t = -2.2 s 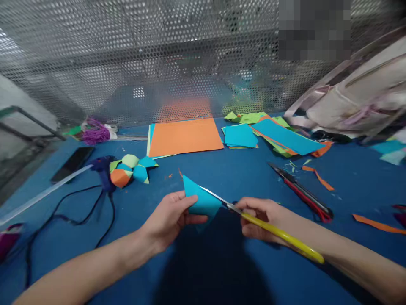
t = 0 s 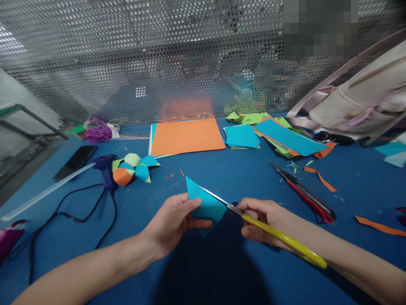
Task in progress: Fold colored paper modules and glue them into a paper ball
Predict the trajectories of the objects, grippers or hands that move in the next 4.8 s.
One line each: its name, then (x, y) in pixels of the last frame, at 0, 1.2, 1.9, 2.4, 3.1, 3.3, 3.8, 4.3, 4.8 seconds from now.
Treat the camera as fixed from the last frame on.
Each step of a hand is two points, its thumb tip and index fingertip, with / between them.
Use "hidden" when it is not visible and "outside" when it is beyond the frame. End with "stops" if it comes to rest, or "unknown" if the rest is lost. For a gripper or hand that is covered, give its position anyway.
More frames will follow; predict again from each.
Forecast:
blue paper square: (206, 204) (209, 212) (212, 220) (212, 220) (215, 224) (218, 230) (181, 174) (184, 178) (194, 191)
scissors with red and yellow handles: (250, 219) (244, 219) (240, 218) (239, 219) (243, 207) (244, 198) (251, 188) (262, 188) (262, 188)
left hand: (206, 198)/(211, 205) (208, 204)/(213, 209) (211, 210)/(219, 210) (212, 211)/(217, 213) (215, 216)/(221, 217) (219, 222)/(224, 227) (178, 169)/(172, 174) (182, 172)/(171, 180) (188, 178)/(196, 183)
right hand: (233, 233)/(242, 224) (224, 228)/(231, 222) (221, 229)/(225, 223) (221, 228)/(225, 225) (224, 210)/(231, 213) (240, 206)/(234, 189) (256, 193)/(253, 183) (201, 249)/(197, 204) (198, 197)/(200, 200)

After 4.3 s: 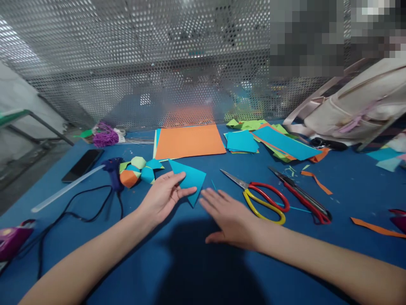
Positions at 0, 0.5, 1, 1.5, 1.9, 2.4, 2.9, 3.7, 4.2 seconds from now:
blue paper square: (190, 179) (198, 191) (195, 190) (202, 192) (204, 193) (203, 202) (201, 206) (197, 206) (196, 208)
left hand: (187, 173)/(178, 181) (192, 179)/(200, 183) (194, 187)/(199, 180) (201, 194)/(204, 184) (199, 197)/(202, 192) (193, 198)/(190, 203) (183, 193)/(186, 198) (178, 193)/(182, 198) (179, 192)/(183, 198)
right hand: (204, 249)/(200, 206) (203, 196)/(204, 200) (204, 193)/(206, 202) (212, 182)/(217, 186) (210, 192)/(214, 191) (213, 193)/(216, 195) (216, 197)/(212, 202) (212, 210)/(201, 208) (212, 213)/(199, 211)

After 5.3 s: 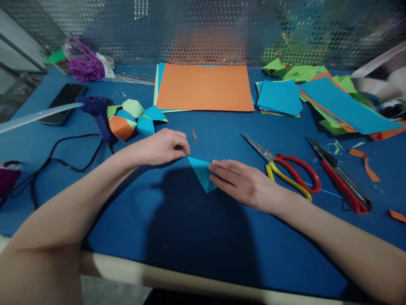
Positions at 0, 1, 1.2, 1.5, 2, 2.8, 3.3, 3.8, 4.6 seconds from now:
left hand: (187, 153)/(187, 160) (193, 177)/(201, 166) (192, 185)/(199, 169) (211, 194)/(207, 171) (213, 195)/(204, 169) (201, 183)/(202, 170) (208, 190)/(201, 168) (204, 189)/(199, 170) (205, 184)/(198, 172)
right hand: (221, 183)/(210, 179) (219, 181)/(209, 178) (219, 184)/(209, 179) (219, 185)/(208, 180) (220, 185)/(207, 179) (221, 182)/(209, 179) (221, 182)/(209, 179) (243, 172)/(230, 160) (198, 206)/(205, 170)

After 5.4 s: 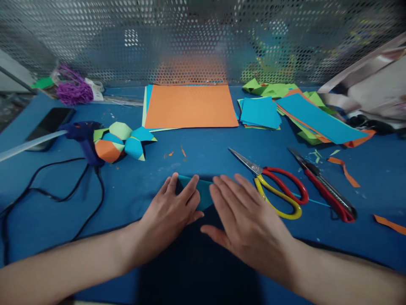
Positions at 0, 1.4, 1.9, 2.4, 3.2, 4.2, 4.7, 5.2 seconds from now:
blue paper square: (203, 191) (202, 193) (206, 192) (207, 193) (216, 185) (211, 187) (205, 195) (206, 195)
left hand: (198, 209)/(198, 193) (206, 223)/(192, 182) (199, 210)/(188, 176) (192, 195)/(199, 184) (196, 197)/(194, 201) (194, 183)/(190, 187) (179, 176)/(184, 180) (182, 183)/(194, 176)
right hand: (202, 223)/(211, 187) (206, 237)/(217, 191) (223, 217)/(238, 191) (224, 197)/(222, 173) (222, 203)/(214, 172) (226, 186)/(233, 191) (228, 189)/(224, 193) (227, 194)/(221, 196)

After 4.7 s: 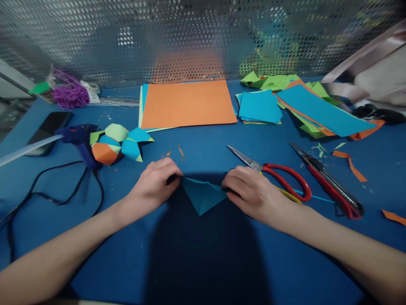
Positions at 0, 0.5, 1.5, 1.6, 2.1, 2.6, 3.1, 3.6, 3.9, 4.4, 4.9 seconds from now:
blue paper square: (203, 194) (203, 194) (203, 199) (203, 198) (201, 194) (204, 193) (206, 192) (211, 176) (209, 181) (208, 186) (208, 191)
left hand: (177, 176)/(182, 180) (179, 183)/(192, 175) (192, 205)/(203, 193) (190, 202)/(200, 191) (180, 197)/(183, 180) (172, 177)/(177, 169) (185, 182)/(194, 178) (189, 183)/(194, 184) (199, 179)/(200, 182) (193, 167)/(203, 166) (194, 171)/(204, 168)
right hand: (226, 188)/(223, 191) (225, 193)/(219, 195) (218, 200)/(201, 187) (218, 202)/(203, 188) (241, 208)/(226, 193) (244, 196)/(236, 186) (265, 178)/(246, 169) unknown

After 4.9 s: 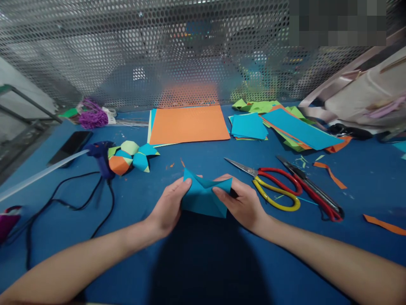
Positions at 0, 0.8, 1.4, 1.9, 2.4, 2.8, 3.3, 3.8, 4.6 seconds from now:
left hand: (194, 177)/(203, 176) (203, 191)/(205, 185) (203, 194)/(205, 191) (201, 192)/(202, 187) (197, 188)/(202, 185) (195, 182)/(205, 185) (201, 188)/(204, 197) (203, 197)/(210, 195) (201, 196)/(202, 195)
right hand: (215, 188)/(213, 190) (213, 190)/(218, 200) (209, 194)/(214, 202) (219, 189)/(218, 192) (218, 186)/(220, 192) (216, 187)/(222, 192) (212, 197)/(212, 191) (211, 199)/(209, 193) (211, 195)/(212, 198)

